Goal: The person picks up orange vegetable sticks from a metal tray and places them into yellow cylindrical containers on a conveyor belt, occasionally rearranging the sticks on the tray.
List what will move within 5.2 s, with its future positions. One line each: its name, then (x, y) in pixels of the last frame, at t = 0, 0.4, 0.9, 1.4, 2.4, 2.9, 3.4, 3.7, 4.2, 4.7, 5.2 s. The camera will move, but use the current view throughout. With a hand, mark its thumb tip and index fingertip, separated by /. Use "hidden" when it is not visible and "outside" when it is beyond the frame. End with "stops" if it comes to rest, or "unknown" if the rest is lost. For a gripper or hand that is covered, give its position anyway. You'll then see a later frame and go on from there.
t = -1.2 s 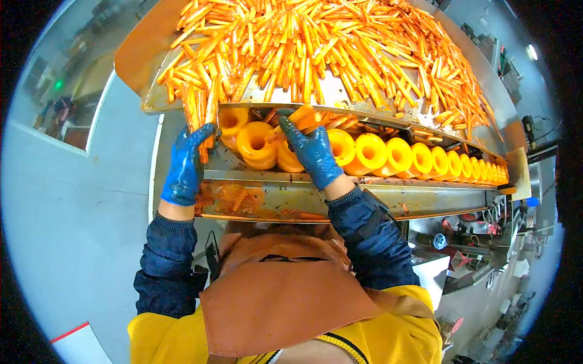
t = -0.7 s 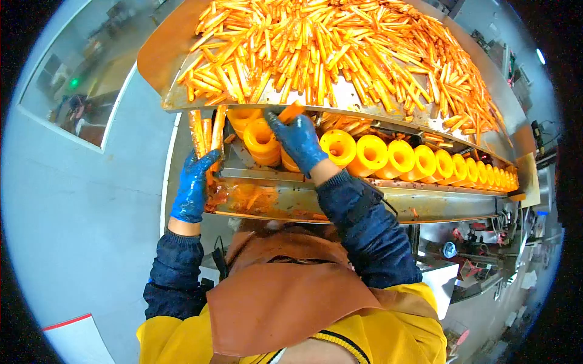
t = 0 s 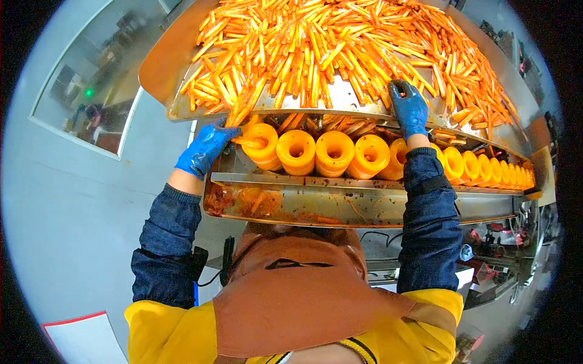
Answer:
bunch of orange vegetable sticks: (242, 123) (217, 127) (243, 136) (248, 124) hidden hidden hidden hidden hidden hidden hidden
bunch of orange vegetable sticks: hidden hidden hidden (220, 89) (221, 84) (251, 124) (242, 134) (246, 138) (239, 147) hidden hidden
small bunch of orange vegetable sticks: hidden hidden hidden hidden hidden hidden (242, 98) (242, 98) (242, 98) (242, 98) (229, 90)
left hand: (239, 129)/(241, 125) (220, 142)/(219, 134) (230, 142)/(233, 139) (244, 139)/(238, 136) (220, 80)/(222, 75) (252, 120)/(252, 107) (237, 128)/(235, 117) (241, 129)/(242, 112) (237, 125)/(242, 122) (239, 102)/(231, 91) (235, 75)/(228, 70)

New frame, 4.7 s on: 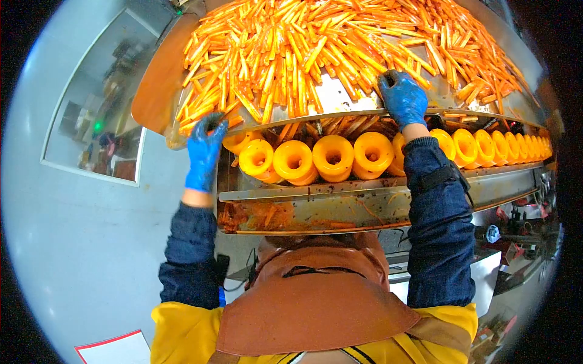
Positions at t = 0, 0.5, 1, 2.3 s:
small bunch of orange vegetable sticks: (228, 119) (214, 115) (224, 157) hidden
left hand: (226, 124)/(218, 114) (219, 97)/(212, 93) (232, 146)/(237, 142) (188, 93)/(189, 89)

